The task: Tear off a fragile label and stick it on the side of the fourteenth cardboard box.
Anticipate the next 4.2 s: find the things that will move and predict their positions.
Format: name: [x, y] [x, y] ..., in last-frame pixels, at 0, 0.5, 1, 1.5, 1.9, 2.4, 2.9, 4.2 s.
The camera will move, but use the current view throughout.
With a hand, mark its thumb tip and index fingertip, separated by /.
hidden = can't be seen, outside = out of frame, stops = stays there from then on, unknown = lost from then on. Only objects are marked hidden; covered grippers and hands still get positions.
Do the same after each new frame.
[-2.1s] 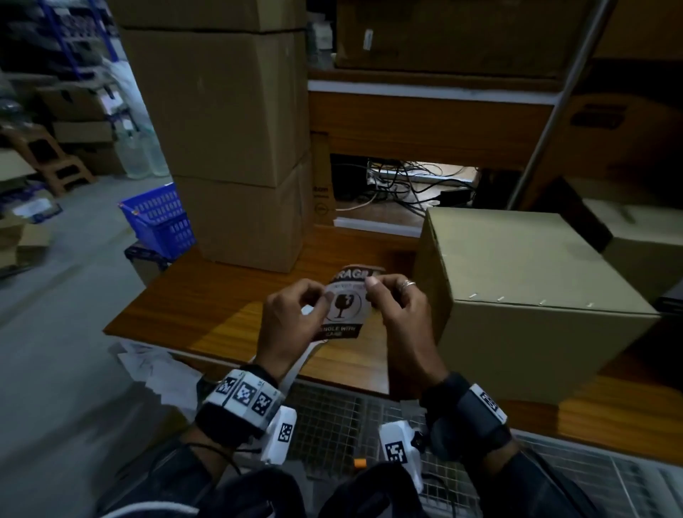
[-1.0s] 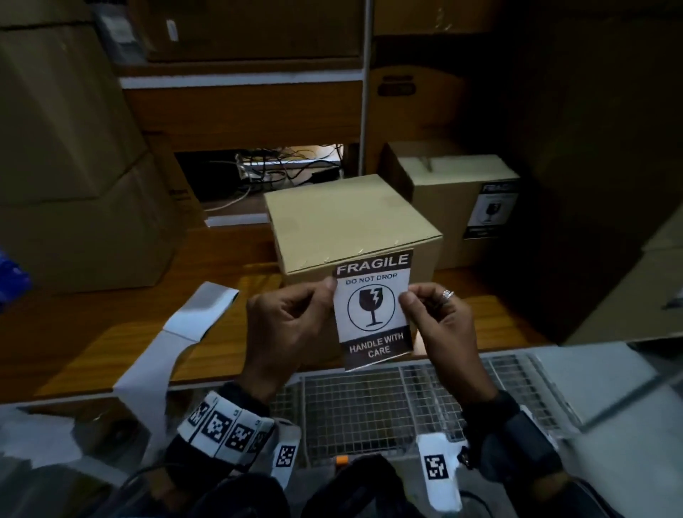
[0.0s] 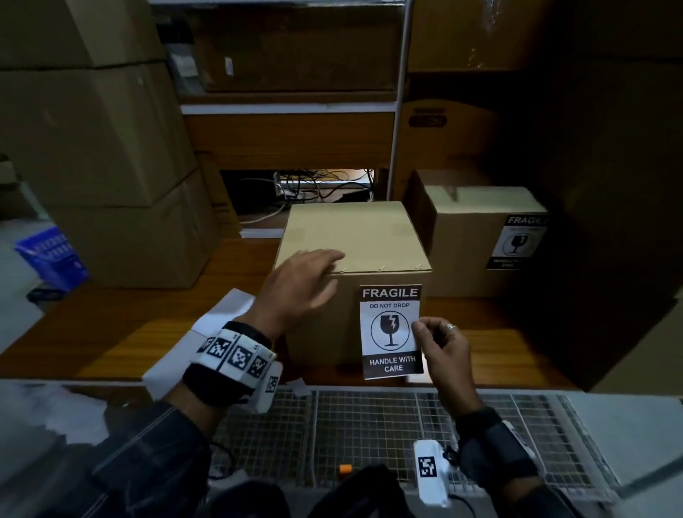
fragile label: [391, 331] [394, 319] [397, 318] [395, 311] [395, 309] [395, 308] [395, 305] [393, 213]
closed cardboard box: [350, 280] [350, 275] [350, 275] [350, 275] [350, 275] [350, 275] [350, 275] [338, 198]
left hand: [336, 281]/[342, 252] [407, 282]/[407, 267] [405, 277]/[406, 265] [405, 277]/[405, 266] [406, 277]/[405, 266] [405, 275]/[405, 266] [371, 292]/[398, 254] [272, 250]/[248, 211]
right hand: [420, 326]/[416, 325] [422, 313]/[419, 310] [424, 313]/[421, 311] [413, 320]/[436, 307] [415, 341]/[428, 329] [414, 337]/[424, 326] [397, 310]/[422, 295] [396, 275]/[407, 247]

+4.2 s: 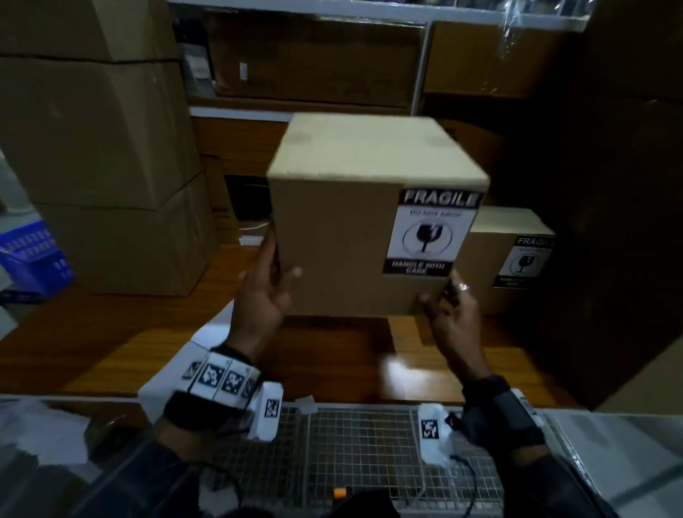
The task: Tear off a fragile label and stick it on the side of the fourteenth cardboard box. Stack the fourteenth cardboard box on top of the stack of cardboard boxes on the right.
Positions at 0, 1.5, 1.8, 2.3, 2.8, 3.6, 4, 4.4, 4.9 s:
fragile label: [430, 232] [592, 149] [585, 148] stops
closed cardboard box: [371, 214] [568, 158] [567, 154] [501, 154] stops
cardboard box with loose flaps: [87, 29] [87, 29] [87, 29] [87, 29] [87, 29] [87, 29] outside outside outside
left hand: [301, 264]/[278, 222] [472, 194]/[467, 152] [457, 202]/[458, 160] [411, 236]/[400, 200] [266, 268]/[252, 241] outside outside outside outside
right hand: [422, 293]/[433, 265] [508, 236]/[545, 209] [502, 240]/[533, 209] [477, 271]/[481, 253] [362, 295]/[360, 286] [113, 85]/[131, 66] [88, 50]/[125, 29] [93, 47]/[118, 23] [90, 17]/outside

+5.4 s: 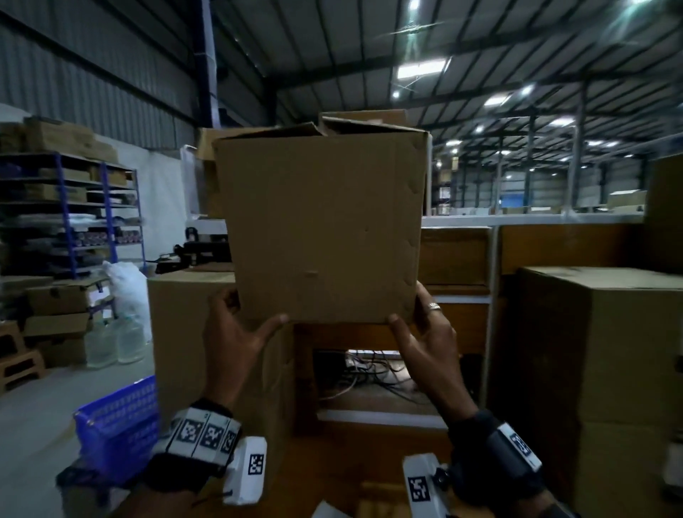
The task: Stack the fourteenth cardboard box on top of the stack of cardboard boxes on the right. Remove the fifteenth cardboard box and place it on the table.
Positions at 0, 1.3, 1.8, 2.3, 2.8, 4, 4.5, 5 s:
cardboard box with loose flaps: [323, 222] [463, 504] [467, 514] [457, 504] [449, 493] [462, 481] [472, 487] [472, 487]
white label backing strip: [329, 511] [329, 511] [329, 511] [329, 511] [329, 511] [329, 511] [329, 511] outside
left hand: [285, 317]/[243, 288] outside outside outside outside outside/[406, 482] outside outside
right hand: [391, 314]/[414, 277] outside outside outside outside outside outside outside

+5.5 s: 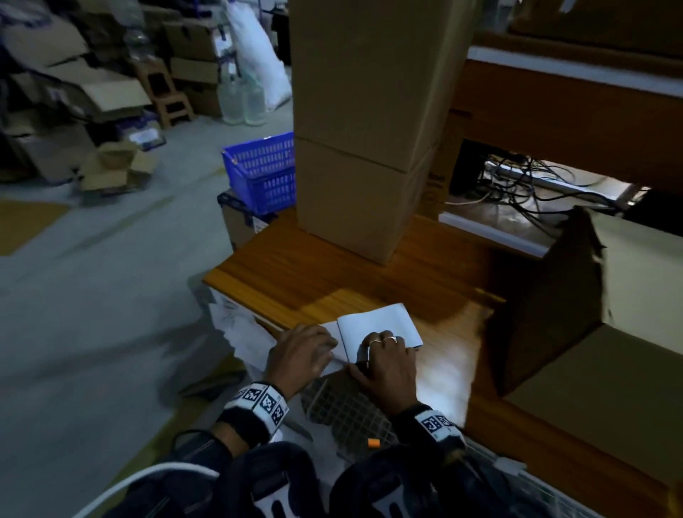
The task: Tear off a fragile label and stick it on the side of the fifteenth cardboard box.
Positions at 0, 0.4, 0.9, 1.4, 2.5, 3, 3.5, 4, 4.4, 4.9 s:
white label backing strip: [347, 340] [367, 332] [381, 324] [385, 323] [368, 327] [380, 318] [381, 325] stops
fragile label: hidden [372, 330] [368, 329] [367, 329] [366, 320] [451, 319] [439, 324] [448, 357] [549, 445] outside
left hand: [330, 352]/[334, 343] [333, 342]/[332, 337] [335, 344]/[331, 328] [326, 345]/[323, 327] [326, 342]/[322, 331] [328, 343]/[322, 333] [417, 343]/[403, 318] [430, 351]/[425, 351] [524, 426]/[522, 438] outside
right hand: [349, 367]/[367, 360] [439, 303]/[432, 316] [438, 304]/[450, 298] [341, 371]/[347, 363] [390, 323]/[387, 328] [480, 291]/[478, 293] [457, 296]/[451, 299] [499, 344]/[501, 334] [573, 461]/[562, 453] outside

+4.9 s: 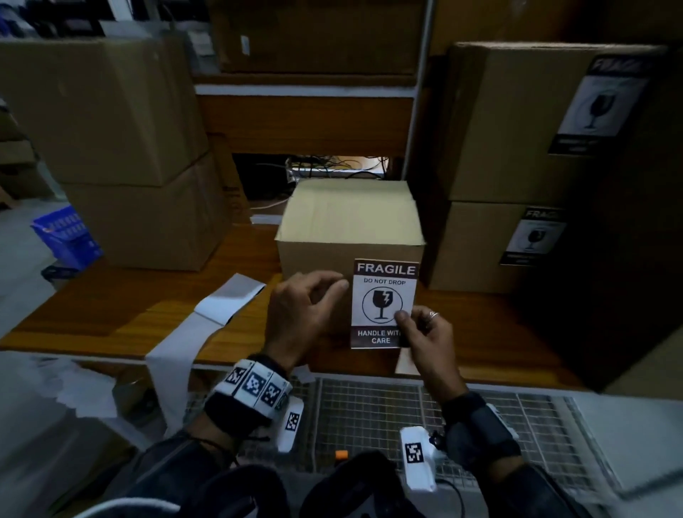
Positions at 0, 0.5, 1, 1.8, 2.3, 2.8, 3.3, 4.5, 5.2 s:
fragile label: [383, 304] [387, 290] [387, 289] [387, 288] [390, 285] [389, 288] [389, 292] [386, 286] [384, 280]
left hand: [343, 286]/[340, 276] [400, 249]/[390, 222] [393, 251]/[384, 231] [390, 252]/[389, 224] [417, 257]/[437, 233] [419, 256]/[432, 244] [416, 256]/[428, 247] [413, 246]/[429, 246] [328, 227]/[310, 184]
right hand: [402, 315]/[397, 315] [404, 299]/[399, 300] [404, 298]/[399, 299] [403, 293]/[399, 297] [403, 288]/[401, 299] [402, 295]/[404, 303] [401, 303]/[402, 305] [397, 311]/[413, 309] [380, 274]/[413, 262]

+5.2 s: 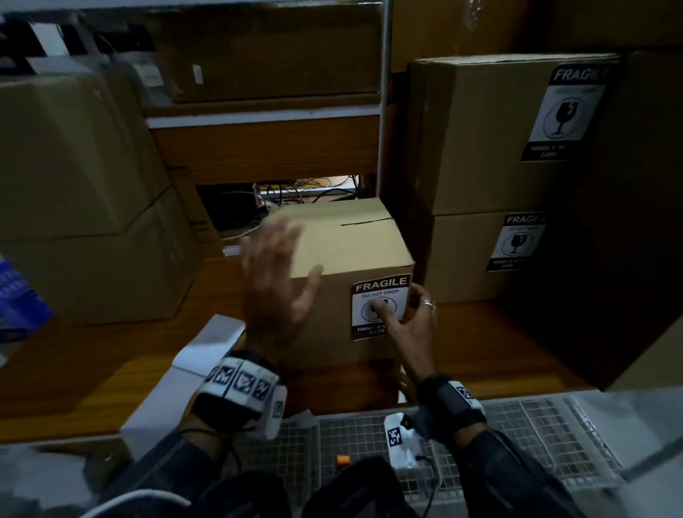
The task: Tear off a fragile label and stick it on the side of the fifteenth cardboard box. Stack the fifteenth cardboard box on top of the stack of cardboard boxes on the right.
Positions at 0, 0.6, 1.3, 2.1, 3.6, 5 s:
cardboard box with loose flaps: [339, 280] [335, 279] [333, 279] [330, 279] [381, 279] outside
fragile label: [380, 308] [378, 305] [378, 305] [375, 305] [451, 328] outside
left hand: [319, 264]/[294, 221] [294, 314]/[265, 279] [289, 321]/[265, 284] [284, 321]/[258, 285] [316, 351]/[300, 295] outside
right hand: [376, 302]/[407, 284] [353, 319]/[398, 290] [380, 303]/[399, 288] [343, 290]/[408, 268] [432, 350]/[474, 319] outside

